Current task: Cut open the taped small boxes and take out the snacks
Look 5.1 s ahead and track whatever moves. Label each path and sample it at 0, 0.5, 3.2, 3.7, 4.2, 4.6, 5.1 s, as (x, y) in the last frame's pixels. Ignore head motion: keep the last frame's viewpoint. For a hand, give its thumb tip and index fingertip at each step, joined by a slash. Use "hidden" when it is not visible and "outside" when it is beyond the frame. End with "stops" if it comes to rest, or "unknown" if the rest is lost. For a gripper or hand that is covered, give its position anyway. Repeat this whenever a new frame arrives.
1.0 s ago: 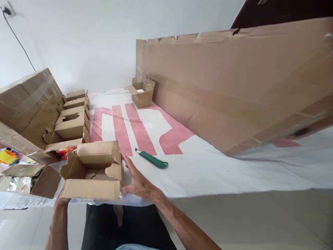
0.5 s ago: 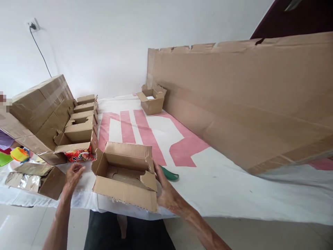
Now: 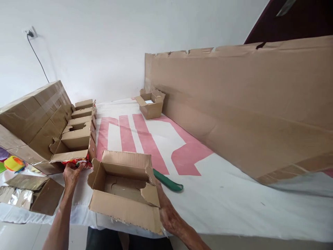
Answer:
empty open cardboard box: (125, 189) (125, 185) (124, 187) (119, 182) (85, 157) (77, 139) (76, 145)
red snack packet: (77, 163) (81, 152) (80, 146) (82, 144) (68, 143) hidden hidden
green utility knife: (166, 181) (166, 181) (166, 181) (166, 181) (166, 181) (166, 181) (161, 172)
small cardboard box with torn flaps: (74, 148) (77, 140) (79, 131) (79, 129) (81, 123) stops
left hand: (83, 163)/(76, 167) (84, 155)/(77, 159) (82, 148)/(82, 142) (77, 143)/(79, 136) unknown
right hand: (145, 199)/(149, 172) (144, 199)/(149, 173) (144, 198)/(146, 172) (137, 194)/(142, 169) (100, 176)/(106, 149) (88, 161)/(93, 140) (161, 174)/(163, 173)

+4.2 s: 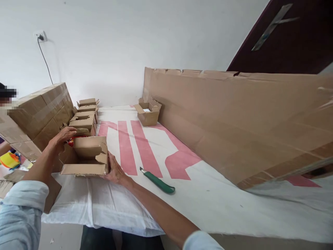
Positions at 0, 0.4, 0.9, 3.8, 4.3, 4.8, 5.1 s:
empty open cardboard box: (86, 156) (79, 139) (78, 144) (76, 150) stops
green utility knife: (158, 182) (158, 182) (157, 174) (156, 173) (156, 180) stops
small taped cardboard box: (44, 189) (44, 189) (44, 189) (44, 189) (44, 189) (32, 194) (55, 195)
right hand: (99, 176)/(106, 150) (87, 160)/(94, 141) (157, 177)/(158, 176) (156, 175)/(156, 175) (156, 181)/(159, 182) stops

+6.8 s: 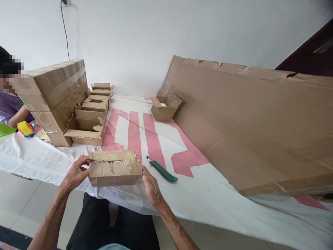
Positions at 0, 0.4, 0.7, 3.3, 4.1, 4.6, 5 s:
green utility knife: (163, 171) (163, 171) (163, 171) (130, 162) (134, 152) (125, 154) (120, 153)
small taped cardboard box: (115, 168) (115, 168) (115, 167) (125, 170) (116, 166) stops
left hand: (94, 169)/(95, 165) (96, 168)/(99, 159) (98, 168)/(100, 158) (102, 170)/(107, 161) (97, 169)/(102, 158) stops
right hand: (142, 173)/(133, 163) (140, 172)/(133, 162) (143, 172)/(139, 162) (133, 159)/(134, 163) (137, 153)/(136, 159) (127, 155)/(129, 162) (122, 153)/(130, 159)

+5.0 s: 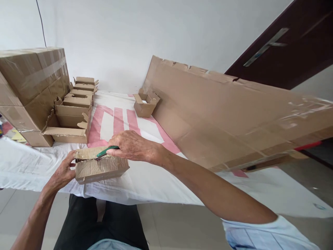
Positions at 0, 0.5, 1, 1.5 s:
green utility knife: (107, 151) (155, 135) (141, 158) (147, 163)
left hand: (83, 169)/(87, 157) (82, 167)/(85, 155) (87, 170)/(86, 152) (87, 178)/(83, 145)
right hand: (108, 150)/(117, 156) (154, 137)/(149, 138) (141, 157)/(137, 156) (114, 176)/(117, 161)

